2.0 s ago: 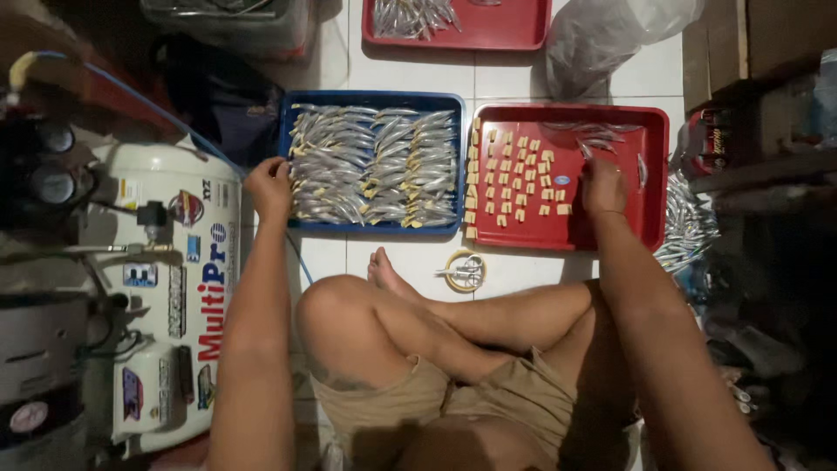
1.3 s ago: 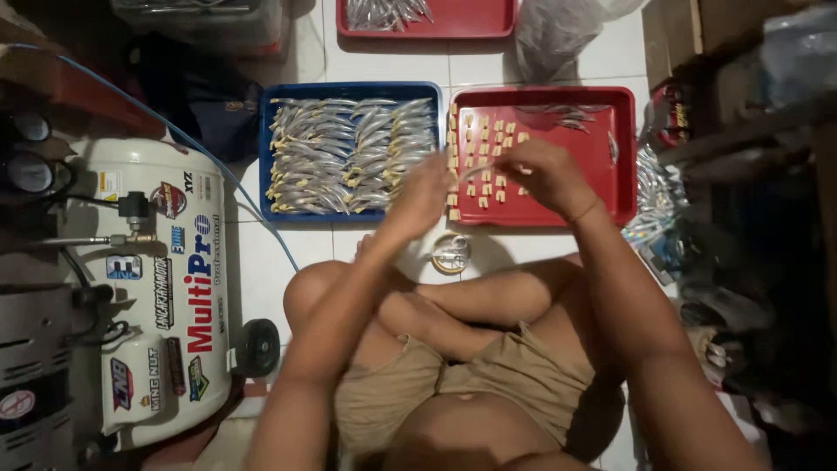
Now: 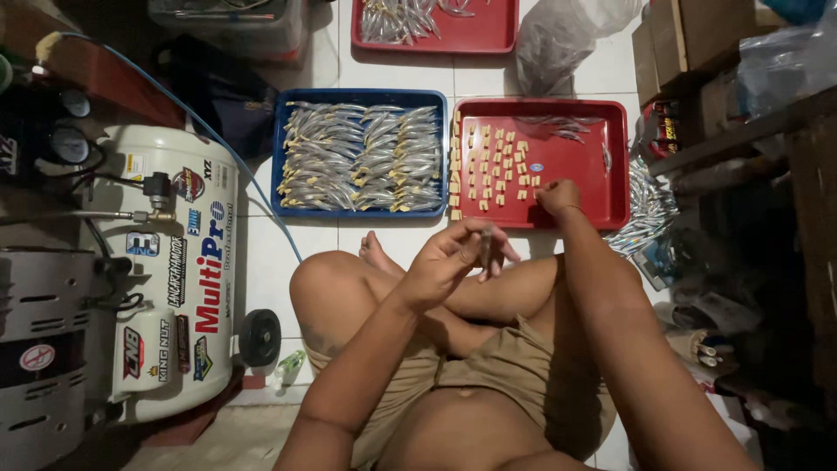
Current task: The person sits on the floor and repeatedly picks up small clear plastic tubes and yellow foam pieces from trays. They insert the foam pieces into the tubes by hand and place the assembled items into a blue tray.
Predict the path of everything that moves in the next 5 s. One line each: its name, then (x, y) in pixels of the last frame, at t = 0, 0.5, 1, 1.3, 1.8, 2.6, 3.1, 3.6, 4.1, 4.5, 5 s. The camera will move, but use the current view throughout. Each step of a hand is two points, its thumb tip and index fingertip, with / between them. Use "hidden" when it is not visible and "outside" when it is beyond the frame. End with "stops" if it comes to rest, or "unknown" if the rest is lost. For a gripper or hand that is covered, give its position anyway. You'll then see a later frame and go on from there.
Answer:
clear plastic lure tube: (487, 251) (467, 243) (484, 250) (485, 261) (489, 278) (488, 276) (478, 250) (472, 249) (471, 247) (478, 248) (489, 255)
yellow foam piece: (538, 194) (535, 179) (551, 224) (544, 217) (503, 249) (502, 251) (493, 226) (494, 225) (492, 225) (499, 227) (506, 237)
left hand: (476, 234)/(503, 234) (458, 232)/(475, 224) (480, 254)/(486, 245) (478, 254)/(491, 254) (486, 258)/(500, 264) (489, 258)/(498, 263) (479, 243)/(482, 233) (484, 246)/(487, 234) (490, 245)/(485, 231) (493, 249)/(490, 240) (506, 265)/(503, 252)
right hand: (536, 193)/(541, 192) (527, 176)/(533, 165) (544, 232)/(550, 206) (544, 230)/(551, 205) (502, 246)/(505, 232) (497, 247)/(514, 196) (507, 232)/(502, 228) (501, 245)/(501, 248) (502, 225)/(496, 229) (535, 219)/(538, 210) (519, 226)/(519, 243)

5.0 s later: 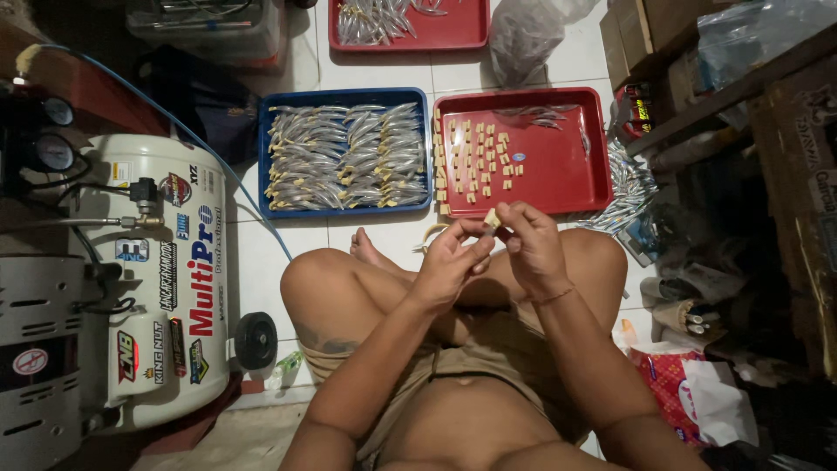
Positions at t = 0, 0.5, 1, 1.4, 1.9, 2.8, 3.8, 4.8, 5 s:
clear plastic lure tube: (476, 235) (469, 230) (468, 229) (467, 225) (467, 225) (468, 248) (470, 236) (314, 151) (281, 179)
yellow foam piece: (492, 218) (486, 212) (486, 211) (487, 208) (489, 209) (488, 216) (473, 211) (315, 195) (295, 193)
left hand: (492, 243)/(489, 232) (478, 228)/(475, 217) (480, 231)/(473, 218) (478, 233)/(473, 221) (480, 230)/(476, 219) (469, 229)/(486, 232) (465, 221)/(476, 215) (314, 150)/(311, 145) (267, 170)/(266, 169)
right hand: (503, 206)/(504, 222) (484, 219)/(490, 221) (488, 218)/(491, 219) (495, 215)/(494, 202) (507, 186)/(491, 187) (492, 203)/(482, 207) (493, 220)/(479, 220) (550, 159)/(564, 148) (565, 164)/(579, 151)

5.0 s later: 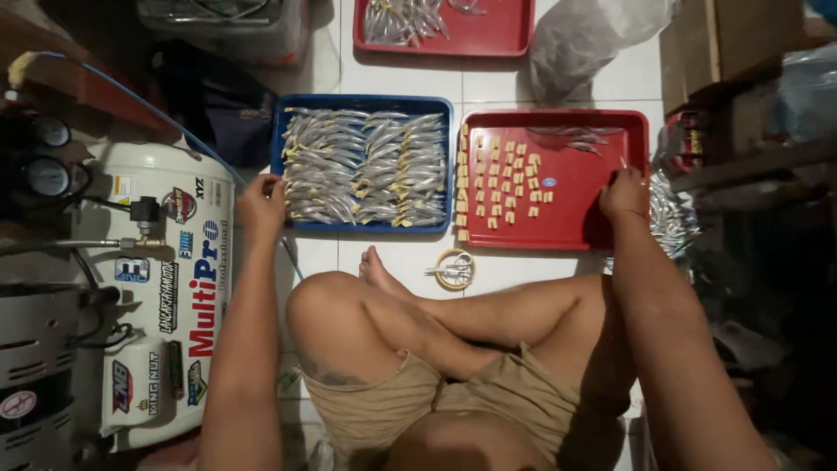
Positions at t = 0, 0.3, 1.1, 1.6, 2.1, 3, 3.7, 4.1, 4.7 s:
clear plastic lure tube: (624, 165) (616, 177) (493, 243) (492, 258) (497, 260) (464, 263) (429, 277) (466, 313) (501, 369)
yellow foam piece: (309, 207) (282, 198) hidden hidden hidden hidden hidden hidden hidden
yellow foam piece: (548, 196) (548, 196) (548, 196) (548, 196) (548, 196) (549, 194) (556, 189) (548, 280) (521, 355)
left hand: (281, 182)/(280, 181) (278, 194)/(276, 191) (485, 232)/(494, 229) (492, 235)/(504, 232) (484, 246)/(499, 238) (456, 244)/(469, 238) (421, 250)/(439, 243) (457, 275)/(478, 270) (491, 310)/(509, 314)
right hand: (600, 187)/(617, 174) (611, 189)/(620, 184) (497, 233)/(494, 217) (566, 158)/(571, 147) (563, 188)/(563, 192) (550, 192)/(556, 188) (542, 184)/(553, 173) (543, 257)/(546, 234) (515, 301)/(518, 283)

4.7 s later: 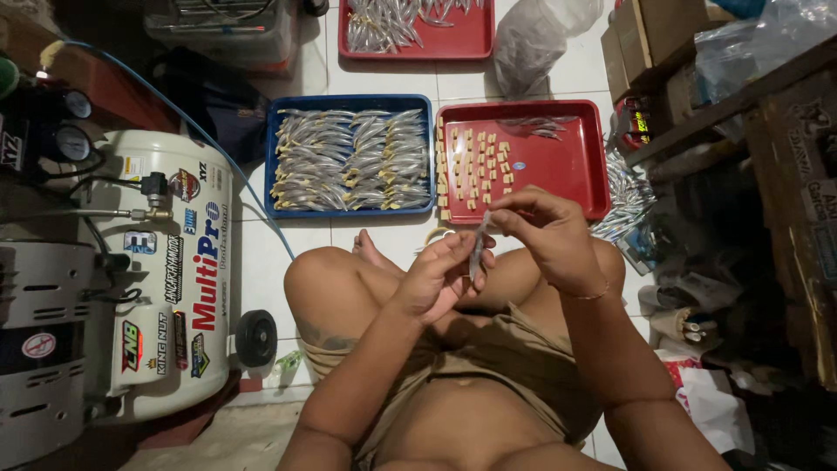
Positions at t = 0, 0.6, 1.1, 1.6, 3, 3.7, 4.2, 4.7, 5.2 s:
clear plastic lure tube: (477, 247) (478, 255) (475, 257) (460, 229) (466, 228) (467, 232) (470, 225) stops
yellow foam piece: (490, 217) (487, 223) (491, 228) (480, 200) (486, 199) (488, 200) (492, 197) (495, 197) (495, 205)
left hand: (470, 238)/(486, 243) (474, 238)/(492, 245) (475, 241)/(487, 245) (463, 225)/(468, 216) (480, 234)/(477, 222) (483, 231)/(475, 220) (485, 227)/(478, 215) (479, 231)/(477, 218) (484, 235)/(483, 223)
right hand: (489, 217)/(490, 202) (482, 221)/(484, 207) (480, 232)/(495, 183) (494, 214)/(497, 201) (496, 211)/(498, 202) (479, 217)/(497, 223) (491, 210)/(492, 210) (494, 214)/(495, 209) (493, 206)/(488, 207)

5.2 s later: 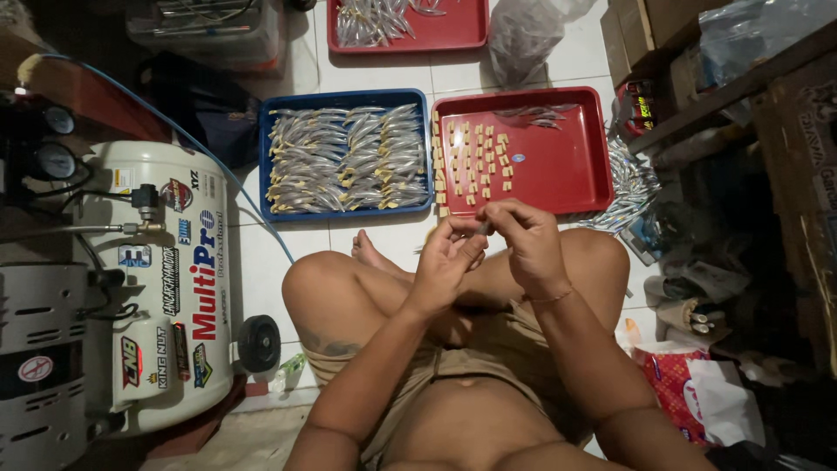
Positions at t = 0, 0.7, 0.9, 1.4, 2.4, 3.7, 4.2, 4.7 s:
clear plastic lure tube: (471, 232) (473, 253) (472, 251) (472, 248) (468, 244) (287, 174) (291, 173) hidden
yellow foam piece: (487, 217) (483, 223) (486, 222) (494, 218) (469, 219) (269, 169) hidden hidden
left hand: (481, 237)/(480, 225) (470, 232)/(482, 239) (468, 231)/(486, 236) (469, 232)/(491, 236) (461, 222)/(470, 205) (262, 168)/(262, 166) (271, 165)/(270, 159) (398, 191)/(400, 177)
right hand: (489, 207)/(484, 209) (486, 219)/(489, 214) (489, 210)/(488, 211) (495, 205)/(491, 217) (469, 249)/(463, 259) (506, 214)/(509, 219) (541, 129)/(542, 115) (553, 122)/(549, 116)

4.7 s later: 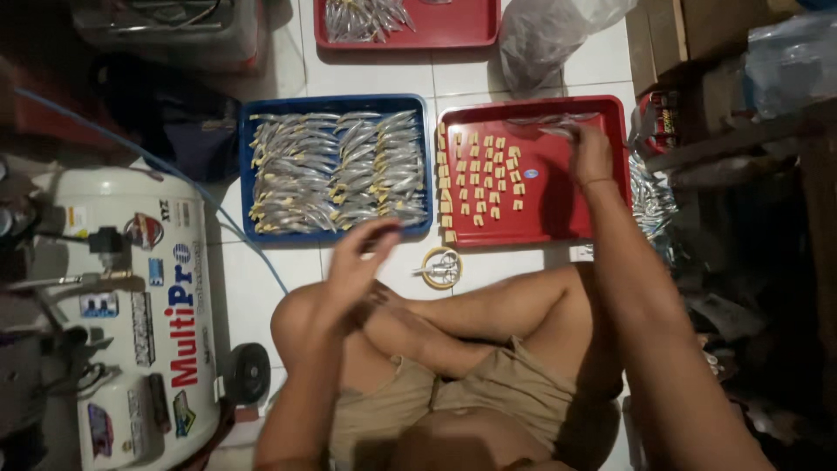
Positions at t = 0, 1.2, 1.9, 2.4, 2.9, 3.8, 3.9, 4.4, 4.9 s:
clear plastic lure tube: (562, 128) (462, 340) (467, 330) (475, 328) (475, 325) (480, 323) (481, 322) (556, 223) hidden
yellow foam piece: (449, 237) (449, 235) (506, 269) (526, 276) (530, 271) (538, 272) (538, 272) (581, 191) (573, 202)
left hand: (396, 237)/(398, 219) (455, 336)/(481, 333) (460, 304)/(479, 309) (469, 314)/(487, 316) (469, 314)/(489, 314) (472, 310)/(488, 322) (475, 309)/(491, 318) (464, 277)/(477, 262) (425, 246)/(432, 243)
right hand: (569, 137)/(565, 129) (452, 232)/(451, 229) (480, 301)/(512, 253) (487, 297)/(512, 264) (492, 290)/(520, 260) (495, 288)/(532, 261) (496, 288)/(531, 261) (547, 211)/(578, 181) (577, 225)/(572, 197)

